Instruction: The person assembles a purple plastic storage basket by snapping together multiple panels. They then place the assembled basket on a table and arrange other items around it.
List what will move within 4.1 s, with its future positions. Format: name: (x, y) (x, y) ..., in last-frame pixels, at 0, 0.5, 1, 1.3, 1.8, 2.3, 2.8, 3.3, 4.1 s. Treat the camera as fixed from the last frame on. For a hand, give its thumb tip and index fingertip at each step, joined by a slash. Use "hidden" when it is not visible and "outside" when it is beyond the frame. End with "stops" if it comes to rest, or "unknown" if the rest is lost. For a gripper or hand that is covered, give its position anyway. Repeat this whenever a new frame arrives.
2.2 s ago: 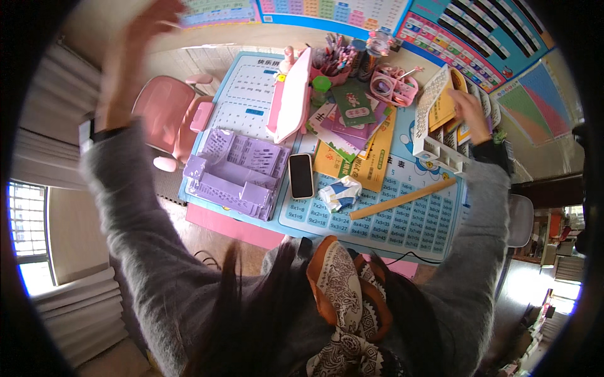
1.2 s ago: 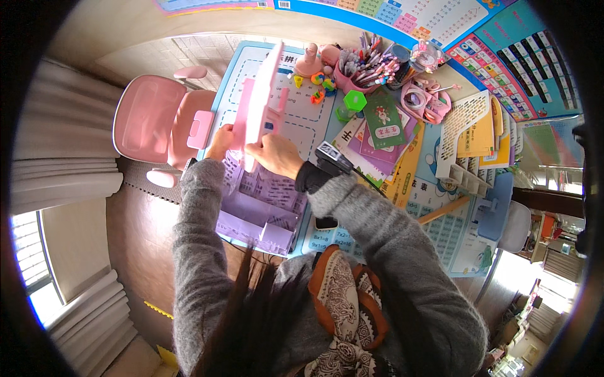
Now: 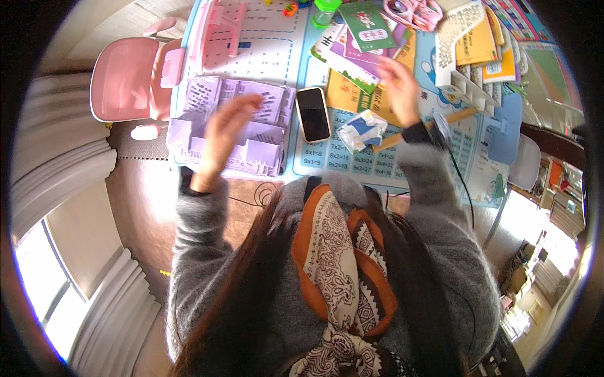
blue and white tissue pack: (361, 131) (355, 129) (410, 128) (441, 136) (451, 135) stops
long wooden ruler: (425, 129) (425, 129) (486, 165) (488, 199) (512, 198) (517, 45) (503, 12) stops
left hand: (251, 112)/(258, 100) (328, 127)/(327, 117) (386, 122)/(385, 114) (426, 126)/(418, 124) (433, 127)/(423, 107) (408, 124)/(400, 114) (416, 93)/(411, 85) unknown
right hand: (384, 77)/(383, 65) (436, 150)/(445, 142) (462, 183)/(469, 173) (481, 192)/(492, 193) (500, 187)/(500, 189) (503, 45)/(505, 47) (496, 43)/(501, 37) unknown

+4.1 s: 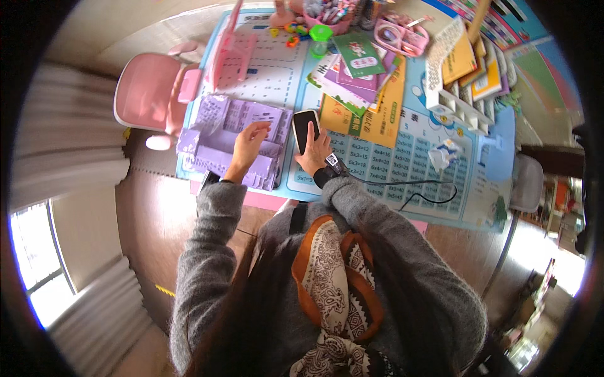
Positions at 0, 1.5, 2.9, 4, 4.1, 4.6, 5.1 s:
black smartphone: (307, 132) (462, 197) (462, 197) hidden hidden hidden hidden
stack of books: (361, 83) (364, 86) (412, 171) (453, 193) (462, 188) stops
left hand: (264, 132)/(269, 126) (353, 110)/(342, 83) (397, 163)/(388, 144) (457, 164)/(456, 152) (444, 159)/(445, 148) (213, 127)/(217, 117) (170, 162)/(170, 153)
right hand: (300, 155)/(314, 121) (365, 92)/(379, 79) (428, 183)/(440, 184) (449, 220)/(444, 220) (459, 228)/(458, 227) (381, 162)/(389, 143) (399, 42)/(404, 46)

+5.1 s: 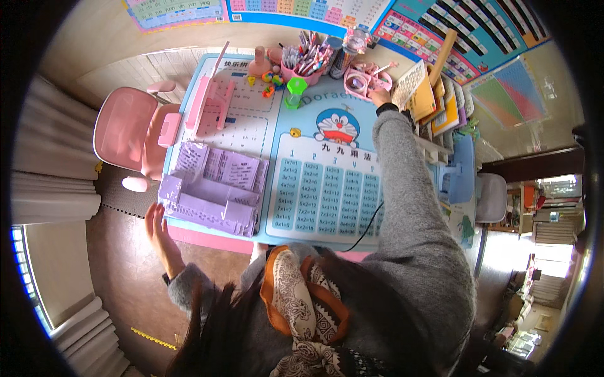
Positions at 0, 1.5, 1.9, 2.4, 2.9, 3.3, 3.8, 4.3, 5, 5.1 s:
tube of colorful pencils: (332, 53) hidden (336, 59) (336, 56) (337, 67) (336, 65) (354, 59) (293, 300) outside outside
tube of dark pencils: (342, 64) (342, 64) (342, 64) (347, 55) (353, 61) (353, 61) (393, 77) (282, 233) (162, 361) (152, 365)
left hand: (157, 212)/(155, 202) (356, 64)/(343, 46) (361, 65)/(354, 44) (356, 61)/(354, 41) (350, 60)/(343, 57) (345, 64)/(344, 55) (360, 77)/(363, 50) (307, 313)/(269, 304) outside outside
right hand: (365, 91)/(369, 93) (361, 115)/(370, 99) (366, 105)/(367, 100) (344, 59)/(356, 46) (347, 59)/(365, 53) (346, 60)/(364, 54) (394, 74)/(402, 71) (274, 224)/(236, 199) (149, 370)/(136, 361) (142, 373)/(132, 366)

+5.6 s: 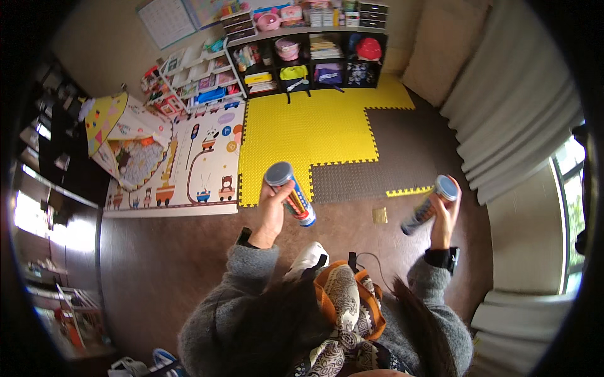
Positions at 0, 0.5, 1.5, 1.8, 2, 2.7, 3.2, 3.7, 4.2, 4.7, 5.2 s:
tube of colorful pencils: (291, 194) (274, 57) (242, 26) (248, 14) (246, 4) (245, 2) (243, 3) (255, 12) (248, 5) (255, 11) (256, 19)
tube of dark pencils: (429, 205) (360, 55) (276, 20) (278, 5) outside (276, 11) (269, 16) (271, 16) stops
round pink container with ears: (268, 20) (268, 20) (268, 20) (268, 20) (268, 20) (268, 20) (262, 15) (258, 5) stops
left hand: (289, 183)/(285, 170) (268, 48)/(265, 47) (242, 22)/(236, 24) (249, 13)/(243, 11) (246, 3)/(239, 2) outside outside/(236, 1) (258, 12)/(252, 8) (250, 5)/(245, 2) (257, 12)/(255, 9) (256, 20)/(256, 19)
right hand: (433, 196)/(448, 178) (366, 45)/(373, 39) (276, 15)/(280, 10) (276, 2)/outside outside (273, 11)/(274, 6) (275, 23)/(272, 20) (268, 20)/(266, 17) (250, 32)/(249, 28) (273, 16)/(275, 12) (274, 21)/(273, 18)

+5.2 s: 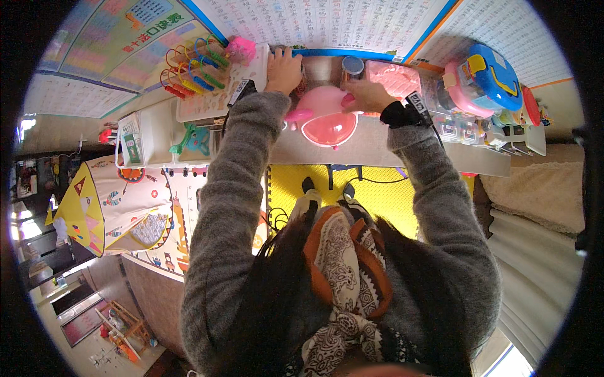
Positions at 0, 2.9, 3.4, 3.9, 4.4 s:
right hand: (347, 100)/(345, 84) outside outside outside outside

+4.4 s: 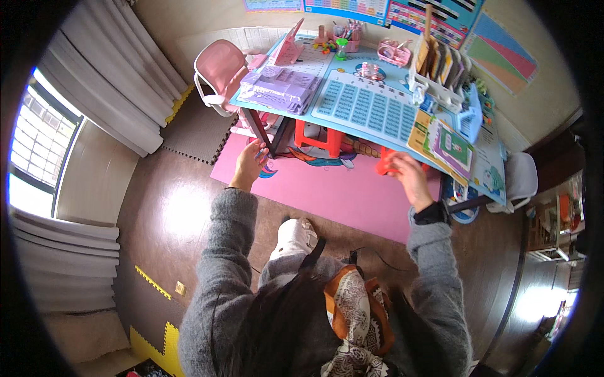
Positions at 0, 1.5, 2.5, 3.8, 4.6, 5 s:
wrapped purple basket panels: (278, 88) (274, 75) (277, 85) (278, 86) (314, 92) (318, 90)
left hand: (256, 144)/(259, 138) (282, 80)/(283, 78) (281, 88)/(278, 78) (266, 85)/(264, 85) (289, 94)/(285, 100) (307, 77)/(307, 82)
right hand: (396, 160)/(391, 158) (259, 69)/(258, 65) (281, 106)/(278, 94) (276, 83)/(269, 79) (301, 101)/(305, 105) (308, 101)/(313, 104)

